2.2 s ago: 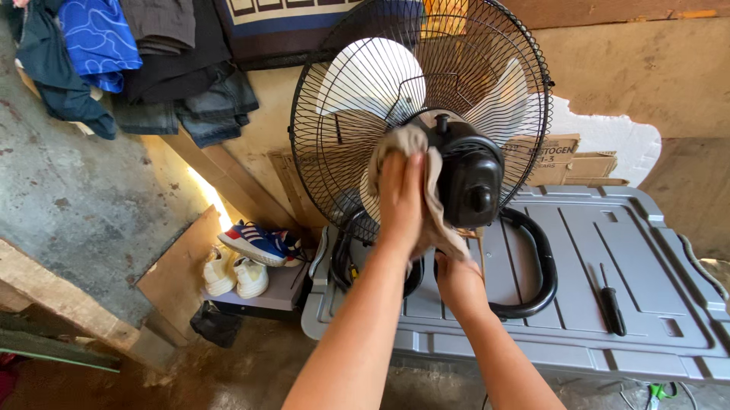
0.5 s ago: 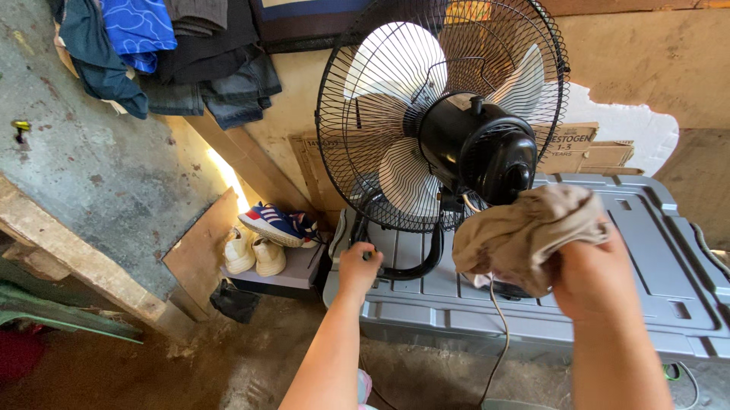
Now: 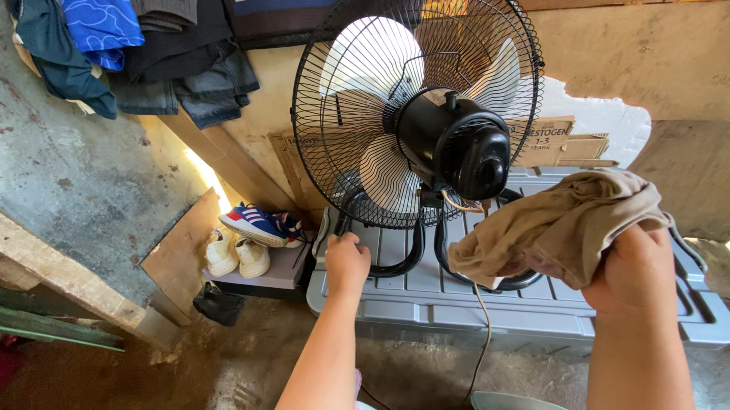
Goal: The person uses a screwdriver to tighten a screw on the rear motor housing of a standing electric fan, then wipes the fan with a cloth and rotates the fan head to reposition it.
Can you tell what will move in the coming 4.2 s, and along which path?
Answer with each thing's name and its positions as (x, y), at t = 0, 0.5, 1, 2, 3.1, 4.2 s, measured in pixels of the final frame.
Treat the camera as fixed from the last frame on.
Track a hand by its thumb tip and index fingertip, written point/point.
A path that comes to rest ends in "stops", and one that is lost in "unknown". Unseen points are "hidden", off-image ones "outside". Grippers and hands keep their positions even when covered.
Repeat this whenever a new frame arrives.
beige cleaning cloth: (559, 228) (582, 230) (550, 238) (622, 234) (602, 270) (602, 270)
yellow and black screwdriver: (356, 244) (362, 231) (470, 249) (561, 227) hidden (548, 266)
beige fan power cord: (487, 319) (487, 319) (487, 319) (487, 319) (497, 235) (458, 218)
left hand: (360, 248)/(356, 241) (370, 229)/(364, 219) (474, 239)/(464, 229) (552, 256)/(553, 251) (505, 269)/(507, 261) (362, 213)/(321, 198)
right hand: (601, 209)/(597, 187) (616, 218)/(614, 187) (566, 231)/(565, 205) (630, 225)/(638, 217) (515, 215)/(514, 212) (407, 224)/(453, 201)

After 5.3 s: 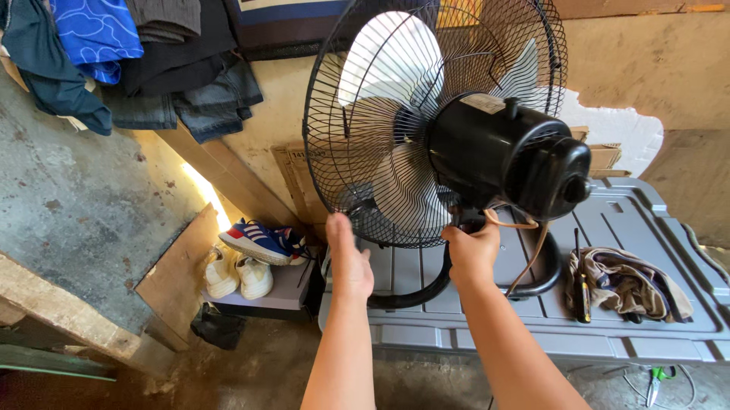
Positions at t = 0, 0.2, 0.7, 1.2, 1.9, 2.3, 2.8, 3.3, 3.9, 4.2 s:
black electric fan: (443, 137) (441, 143) (424, 160) (410, 166) (436, 170) (434, 172) (427, 177) stops
left hand: (333, 219)/(333, 212) (293, 224)/(330, 205) (328, 217)/(369, 202) (344, 211)/(380, 202) (365, 218)/(399, 198) (373, 219)/(395, 206) (381, 261)/(367, 256) (380, 280)/(361, 268) (384, 281)/(372, 282) (384, 280)/(371, 283)
right hand: (443, 229)/(464, 209) (451, 233)/(470, 207) (467, 241)/(472, 210) (469, 232)/(462, 196) (480, 204)/(468, 188) (482, 216)/(488, 186) (485, 269)/(501, 241) (488, 310)/(512, 295) (496, 313)/(510, 296) (496, 308)/(509, 285)

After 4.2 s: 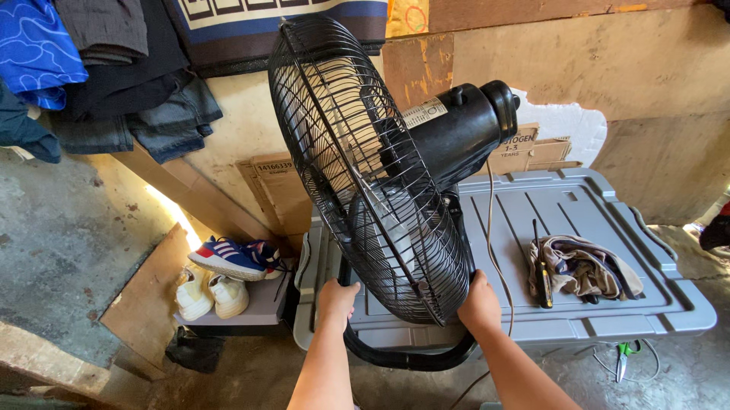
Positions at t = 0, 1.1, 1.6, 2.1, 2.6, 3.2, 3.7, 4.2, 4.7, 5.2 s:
black electric fan: (388, 180) (383, 178) (391, 180) (388, 182) (377, 181) (379, 172) (392, 169) (415, 164) (404, 164) (415, 156)
left hand: (359, 285)/(347, 289) (355, 289)/(349, 287) (364, 301)/(355, 300) (365, 301)/(344, 278) (357, 283)/(346, 261) (357, 278)/(349, 263) (374, 286)/(369, 280) (396, 286)/(386, 284) (358, 268)/(350, 257) (373, 274)/(373, 269)
right hand: (469, 300)/(478, 277) (459, 282)/(475, 262) (459, 255)/(466, 236) (459, 250)/(468, 227) (471, 295)/(483, 286) (486, 292)/(493, 270) (496, 267)/(498, 256) (502, 267)/(510, 252) (472, 311)/(486, 300) (497, 284)/(493, 271)

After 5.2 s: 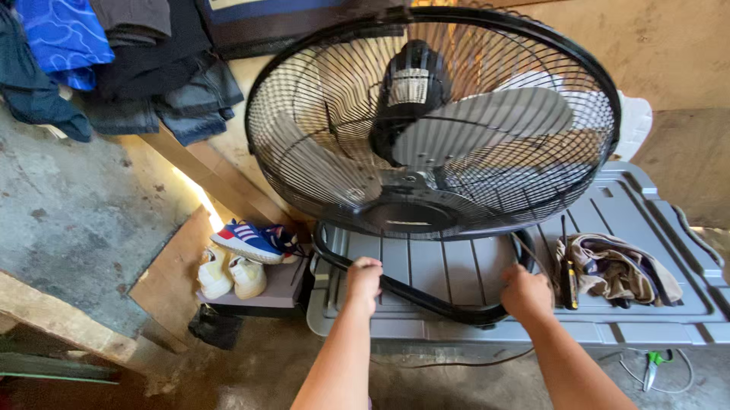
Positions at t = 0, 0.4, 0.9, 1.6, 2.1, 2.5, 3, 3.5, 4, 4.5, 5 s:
black electric fan: (429, 148) (437, 153) (438, 151) (435, 141) (434, 129) (436, 136) stops
beige fan power cord: (490, 362) (490, 362) (490, 362) (490, 362) (490, 362) (490, 362) (523, 360) (485, 335) (472, 303) (460, 320) (575, 312)
left hand: (380, 269)/(380, 263) (394, 275)/(392, 273) (333, 238)/(317, 226) (304, 212)/(274, 185) (300, 171)/(270, 164) (296, 193)/(276, 183) (361, 241)/(366, 244) (463, 296)/(468, 303) (402, 277)/(407, 290) (435, 243)/(441, 238) (444, 301)/(441, 273)
right hand: (510, 285)/(506, 272) (508, 269)/(515, 261) (550, 216)/(552, 207) (547, 195)/(561, 179) (553, 184)/(568, 187) (537, 209)/(559, 207) (495, 299)/(507, 296) (485, 271)/(479, 261) (518, 253)/(518, 250) (423, 308)/(412, 297) (538, 219)/(518, 234)

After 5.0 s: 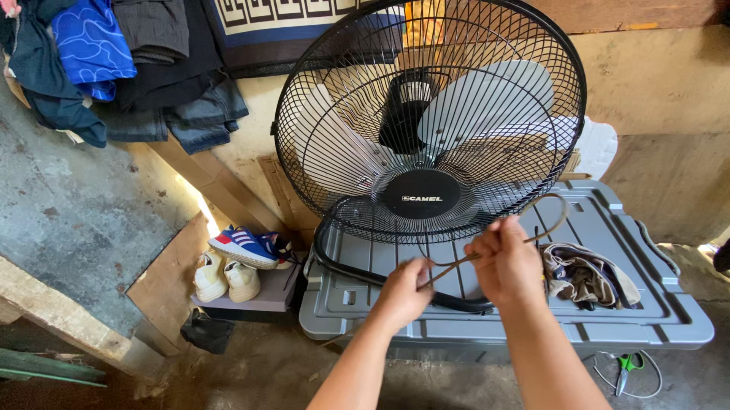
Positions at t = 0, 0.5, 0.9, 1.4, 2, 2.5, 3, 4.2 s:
beige fan power cord: (502, 241) (497, 270) (446, 267) (486, 239) (443, 228) (443, 223) (552, 223) (403, 247)
left hand: (432, 291)/(430, 266) (367, 271)/(366, 280) (415, 246)/(415, 241) (382, 263)/(386, 268) (411, 251)/(411, 253) (437, 269)/(435, 257) (372, 289)/(372, 294) (427, 249)/(436, 250)
right hand: (513, 217)/(496, 229) (562, 215)/(552, 231) (421, 274)/(425, 262) (512, 217)/(499, 224) (432, 256)/(428, 240) (438, 241)/(426, 244) (540, 211)/(530, 229) (448, 288)/(446, 260)

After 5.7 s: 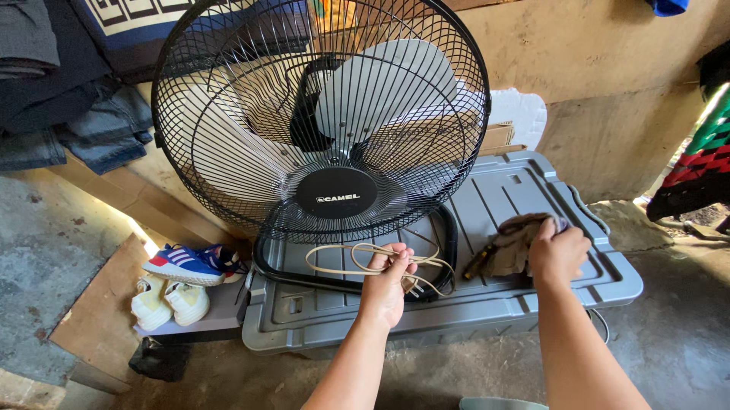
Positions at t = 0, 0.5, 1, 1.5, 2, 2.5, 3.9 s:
beige cleaning cloth: (522, 244) (510, 214) (370, 297) (329, 307) (379, 298) (362, 296) (390, 292)
beige fan power cord: (382, 264) (375, 262) (336, 249) (346, 226) (432, 217) (383, 205) (446, 222)
left hand: (405, 254)/(403, 248) (397, 250)/(401, 249) (385, 249)/(390, 239) (369, 253)/(384, 238) (402, 276)/(401, 274) (363, 253)/(380, 255) (405, 289)/(403, 277)
right hand: (549, 221)/(566, 234) (554, 186)/(541, 186) (398, 264)/(383, 255) (353, 293)/(365, 238) (408, 214)/(406, 226) (396, 266)/(383, 226) (439, 206)/(430, 232)

